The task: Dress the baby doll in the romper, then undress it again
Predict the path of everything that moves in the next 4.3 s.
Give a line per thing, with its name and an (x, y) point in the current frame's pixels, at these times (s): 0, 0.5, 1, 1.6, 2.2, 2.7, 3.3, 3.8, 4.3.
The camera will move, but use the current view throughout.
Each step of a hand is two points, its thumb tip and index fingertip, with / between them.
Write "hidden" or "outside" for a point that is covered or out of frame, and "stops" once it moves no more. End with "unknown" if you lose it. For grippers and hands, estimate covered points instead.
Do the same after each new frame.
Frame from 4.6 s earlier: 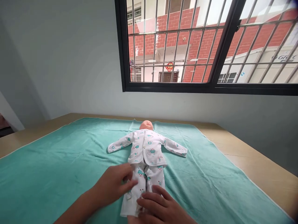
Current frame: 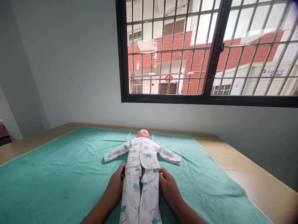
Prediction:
white patterned baby pants: (141, 195) (138, 197) (133, 197) (135, 199) (136, 201) (137, 203) (137, 205) stops
left hand: (130, 175)/(130, 161) (129, 175)/(130, 165) (126, 174)/(128, 166) (118, 170)/(123, 170) (124, 169)/(121, 177) (128, 172)/(129, 171) (127, 173)/(126, 179) (129, 175)/(125, 182) (130, 180)/(132, 170)
right hand: (158, 171)/(156, 177) (148, 174)/(141, 180) (145, 182)/(128, 192) (143, 185)/(128, 188) (143, 179)/(136, 179) (153, 172)/(164, 191) (156, 177)/(155, 177) (160, 181)/(158, 184) (157, 178)/(162, 186)

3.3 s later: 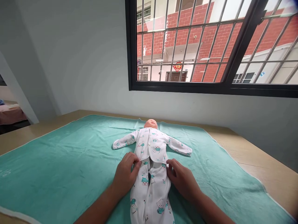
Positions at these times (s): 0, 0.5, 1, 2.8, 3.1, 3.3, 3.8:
white patterned baby pants: (150, 190) (150, 190) (150, 190) (146, 185) (149, 182) stops
left hand: (139, 161)/(138, 167) (142, 163)/(137, 169) (143, 167)/(145, 159) unknown
right hand: (169, 167)/(167, 167) (172, 170)/(170, 173) (170, 168)/(175, 175) outside (173, 181)/(167, 180) (175, 149)/(172, 143) (181, 150)/(177, 144)

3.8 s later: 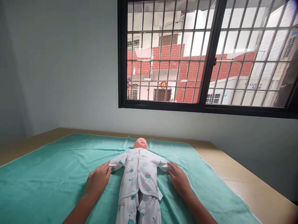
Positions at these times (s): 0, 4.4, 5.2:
crumpled white garment bundle: hidden (221, 213) (220, 205)
left hand: (109, 167)/(112, 167) (121, 148)/(122, 148) (135, 153)/(138, 150)
right hand: (170, 170)/(166, 163) (222, 216)/(209, 182) (142, 148)/(142, 152)

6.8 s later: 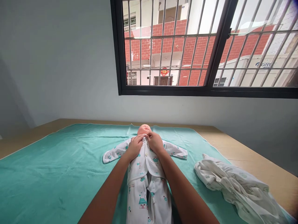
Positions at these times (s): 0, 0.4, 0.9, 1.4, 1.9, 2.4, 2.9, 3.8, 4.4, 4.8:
right hand: (147, 135)/(146, 139) (147, 136)/(146, 139) (147, 138)/(145, 140) (147, 137)/(145, 139) (148, 136)/(146, 137) (150, 135)/(149, 136) (153, 136)/(151, 132) (150, 146)/(149, 148) (151, 144)/(152, 148) (149, 142)/(151, 145)

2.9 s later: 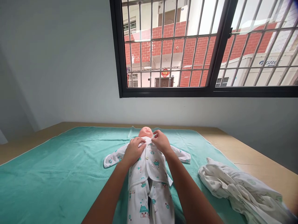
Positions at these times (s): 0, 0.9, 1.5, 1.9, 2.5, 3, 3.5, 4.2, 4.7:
left hand: (145, 144)/(147, 143) (149, 151)/(153, 149) (149, 150)/(154, 147) (147, 151)/(150, 146) (144, 150)/(147, 146) (143, 150)/(147, 147) (138, 149)/(143, 143) (146, 158)/(147, 155) (145, 153)/(148, 157)
right hand: (154, 139)/(152, 135) (151, 149)/(150, 152) (153, 148)/(153, 152) (150, 146)/(152, 148) (150, 145)/(150, 147) (148, 146)/(149, 147) (154, 145)/(156, 147) (150, 159)/(152, 162) (153, 156)/(153, 159)

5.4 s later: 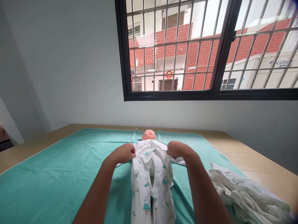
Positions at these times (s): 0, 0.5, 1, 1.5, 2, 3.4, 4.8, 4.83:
left hand: (133, 156)/(133, 158) (134, 150)/(132, 145) (129, 144)/(129, 147) (126, 144)/(127, 145) (123, 149)/(123, 151) (139, 145)/(138, 150) (119, 149)/(121, 154) (119, 149)/(121, 154)
right hand: (171, 155)/(172, 156) (167, 143)/(166, 142) (169, 144)/(166, 142) (159, 141)/(157, 141) (153, 145)/(155, 147) (157, 144)/(160, 146) (143, 148)/(140, 147) (143, 148)/(140, 147)

